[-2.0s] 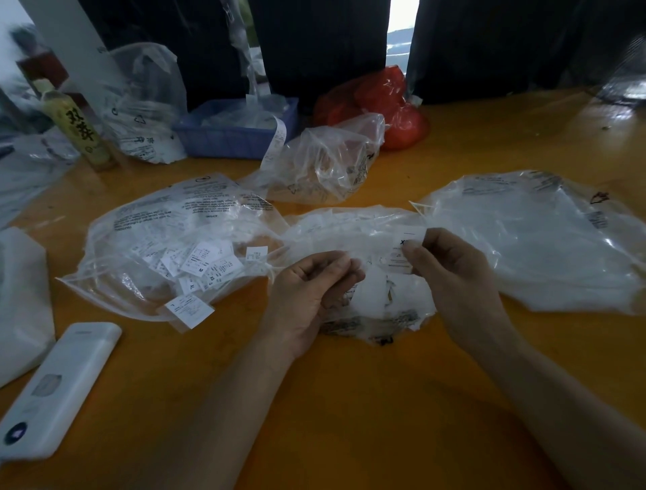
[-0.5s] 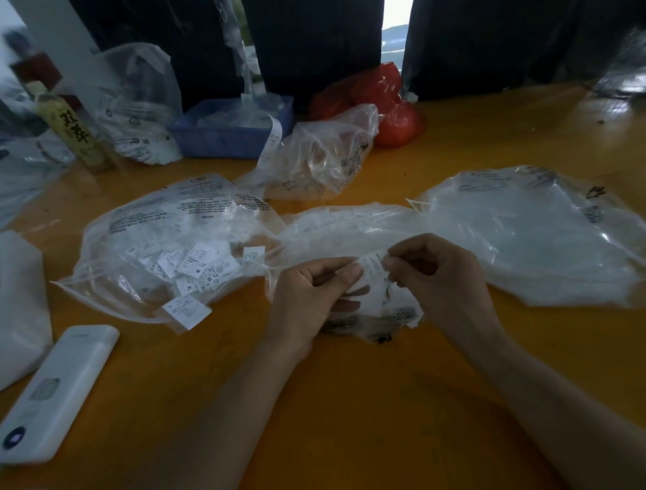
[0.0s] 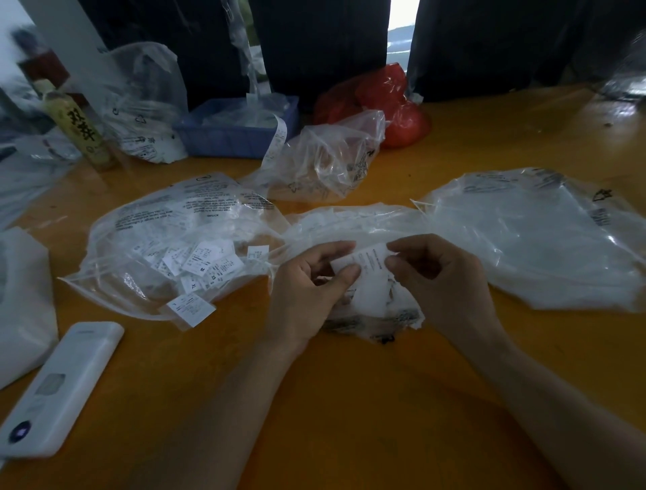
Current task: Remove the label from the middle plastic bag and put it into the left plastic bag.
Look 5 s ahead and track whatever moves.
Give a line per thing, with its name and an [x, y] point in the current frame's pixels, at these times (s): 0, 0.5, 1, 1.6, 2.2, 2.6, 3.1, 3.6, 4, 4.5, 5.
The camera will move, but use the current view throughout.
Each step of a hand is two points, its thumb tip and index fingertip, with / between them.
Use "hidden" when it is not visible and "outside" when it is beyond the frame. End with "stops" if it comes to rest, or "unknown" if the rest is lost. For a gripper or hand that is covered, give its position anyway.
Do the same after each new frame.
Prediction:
small clear plastic sleeve: hidden hidden hidden hidden [445, 224] [370, 265] [365, 258] [348, 265] [355, 265] [369, 270] [347, 263]
left hand: [356, 265]/[354, 242] [204, 259]/[215, 253] [238, 236]/[219, 244] [341, 252]/[342, 253] [353, 254]/[358, 246] [361, 266]/[363, 260] [352, 262]/[357, 253] [338, 254]/[352, 254] [340, 253]/[343, 250] [368, 273]/[368, 270] [346, 256]/[346, 264]
right hand: [389, 260]/[391, 246] [432, 227]/[424, 218] [522, 255]/[506, 221] [505, 217]/[506, 195] [461, 214]/[462, 204] [382, 263]/[376, 260] [409, 239]/[409, 235] [552, 223]/[551, 212] [412, 244]/[412, 239] [374, 265]/[374, 257] [371, 271]/[375, 274]

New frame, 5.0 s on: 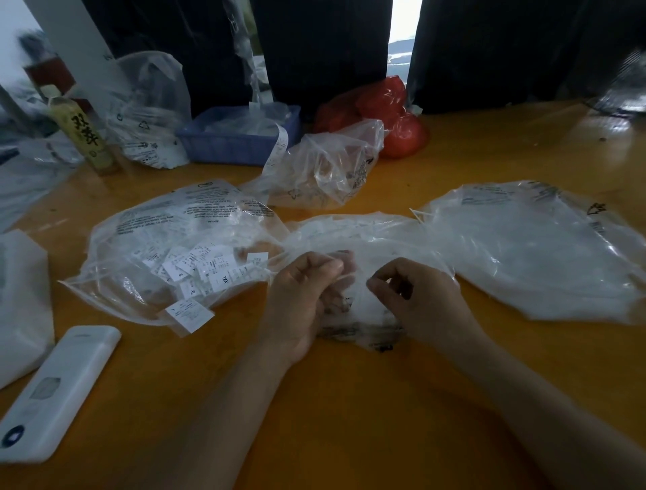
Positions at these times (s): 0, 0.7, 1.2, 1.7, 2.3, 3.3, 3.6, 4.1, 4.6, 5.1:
white printed label: hidden [378, 274] [397, 243] [415, 257] [420, 254] [405, 262] [396, 274] [377, 273] [361, 283] [315, 250]
small clear plastic sleeve: [345, 271] [341, 272] [340, 275] [338, 277] [359, 271] [369, 270] [369, 274] [370, 277] [361, 284] [313, 250]
left hand: [345, 265]/[344, 272] [347, 264]/[344, 263] [344, 279]/[334, 280] [346, 273]/[337, 262] [351, 277]/[353, 263] [356, 274]/[362, 264] [356, 271]/[359, 261] [354, 270]/[356, 257] [355, 269]/[359, 257] [291, 247]/[302, 234]
right hand: [369, 280]/[373, 283] [387, 264]/[388, 264] [406, 257]/[418, 236] [414, 253]/[421, 259] [404, 253]/[405, 247] [394, 262]/[395, 252] [384, 274]/[380, 264] [396, 260]/[402, 249] [370, 283]/[368, 280] [408, 252]/[413, 243]

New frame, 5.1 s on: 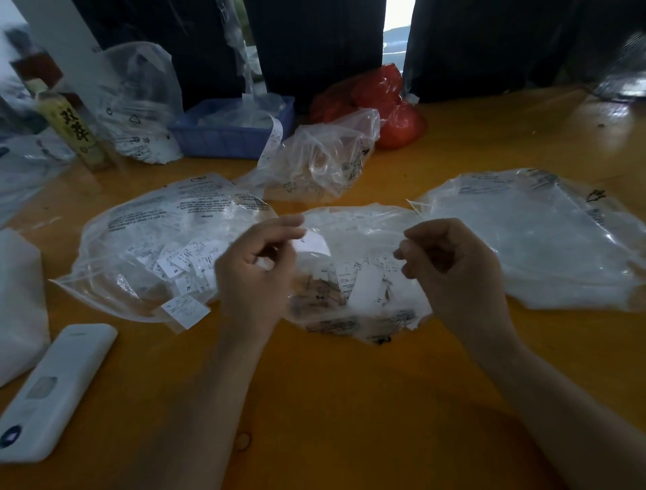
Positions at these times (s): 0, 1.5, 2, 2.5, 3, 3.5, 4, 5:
white printed label: [310, 242] [206, 256] stops
white printed label: hidden hidden hidden hidden hidden hidden [380, 263] [403, 232]
small clear plastic sleeve: [308, 242] [206, 256] stops
small clear plastic sleeve: hidden [375, 269] [354, 263] [357, 261] [338, 270] [330, 273] [346, 273] [355, 270]
left hand: [286, 240]/[297, 227] [362, 264]/[364, 252] [347, 261]/[344, 243] [342, 259]/[349, 253] [336, 257]/[332, 253] [341, 258]/[344, 251] [346, 262]/[351, 251] [349, 266]/[356, 255]
right hand: [405, 243]/[410, 233] [370, 274]/[368, 238] [366, 276]/[376, 239] [377, 263]/[378, 268] [366, 294]/[378, 262] [374, 268]/[378, 268] [395, 251]/[391, 243] [410, 239]/[408, 236]

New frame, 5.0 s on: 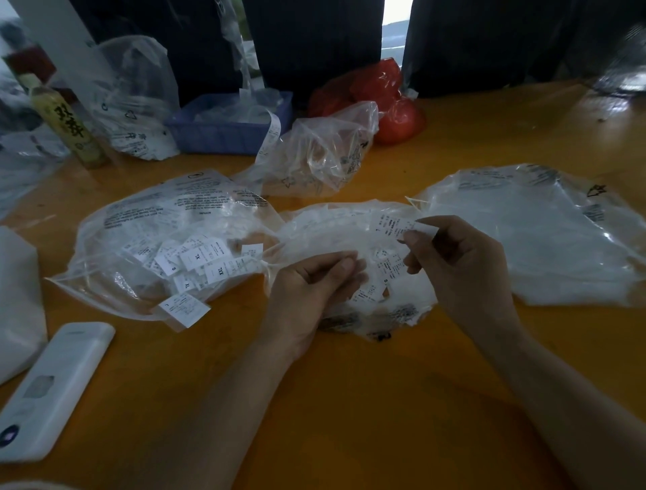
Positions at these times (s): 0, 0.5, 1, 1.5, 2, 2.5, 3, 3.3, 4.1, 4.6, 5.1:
white printed label: [404, 228] [395, 245] [382, 263] [367, 275] [366, 269] [303, 264] [238, 260] [198, 258] stops
small clear plastic sleeve: [355, 267] [363, 266] [367, 270] [364, 278] [364, 271] [302, 266] [238, 261] [198, 258] stops
small clear plastic sleeve: hidden hidden hidden hidden hidden hidden hidden [435, 228] [384, 268] [359, 260] [353, 266]
left hand: [349, 262]/[356, 251] [362, 265]/[361, 255] [362, 270]/[365, 260] [356, 263]/[361, 253] [360, 268]/[358, 247] [200, 256]/[209, 247] [251, 230]/[234, 238] [357, 257]/[361, 242] [377, 268]/[379, 260] [347, 257]/[354, 256] [341, 250]/[352, 254]
right hand: [410, 235]/[408, 232] [404, 245]/[397, 236] [390, 260]/[385, 232] [391, 254]/[385, 250] [384, 257]/[384, 244] [510, 206]/[503, 205] [520, 210]/[512, 203] [442, 220]/[442, 211] [397, 248]/[393, 238] [371, 264]/[364, 247] [375, 259]/[366, 269]

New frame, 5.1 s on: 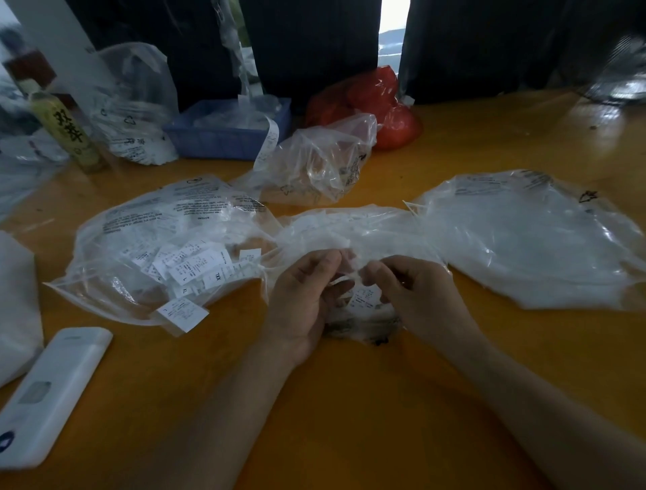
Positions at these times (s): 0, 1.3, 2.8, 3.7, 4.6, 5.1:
white printed label: hidden [409, 238] [391, 252] [381, 267] [380, 271] [362, 281]
small clear plastic sleeve: [350, 271] [362, 280] [365, 277] [369, 278] [371, 281] [360, 282]
left hand: [338, 255]/[349, 259] [357, 266]/[363, 263] [362, 276]/[363, 267] [371, 284]/[364, 265] [361, 271]/[361, 263] [349, 261]/[350, 258]
right hand: [372, 264]/[362, 274] [400, 243]/[402, 250] [398, 250]/[390, 240] [400, 258]/[389, 253] [382, 261]/[390, 243] [367, 275]/[378, 267]

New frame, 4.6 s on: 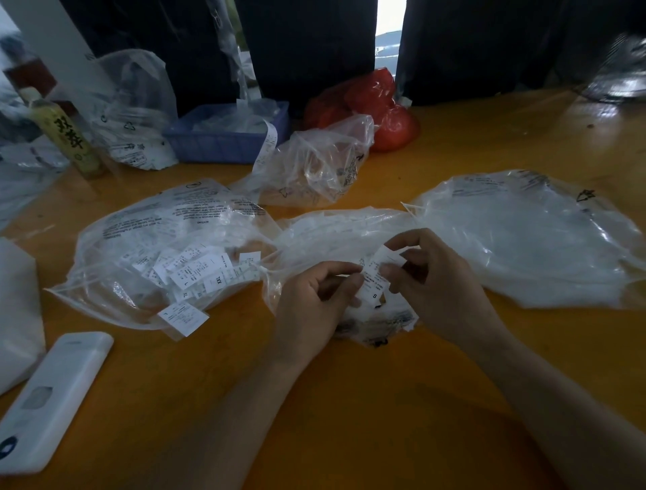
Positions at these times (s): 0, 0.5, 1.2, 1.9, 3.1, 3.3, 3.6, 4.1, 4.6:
white printed label: [378, 273] [360, 283] [364, 281] [352, 285] [357, 266] [359, 264] [268, 230] [235, 250] [205, 269]
small clear plastic sleeve: [369, 283] [358, 284] [362, 282] [352, 285] [352, 268] [355, 266] [266, 231] [234, 251] [205, 269]
left hand: [359, 273]/[360, 264] [348, 263]/[348, 260] [356, 272]/[348, 254] [358, 274]/[348, 254] [329, 259]/[324, 244] [340, 259]/[331, 246] [251, 239]/[257, 227] [218, 256]/[214, 252] [333, 262]/[348, 258]
right hand: [380, 263]/[388, 244] [366, 276]/[376, 268] [372, 268]/[385, 263] [371, 271]/[370, 260] [385, 264]/[390, 249] [386, 263]/[391, 250] [405, 244]/[409, 231] [519, 239]/[505, 214] [503, 218]/[495, 224]

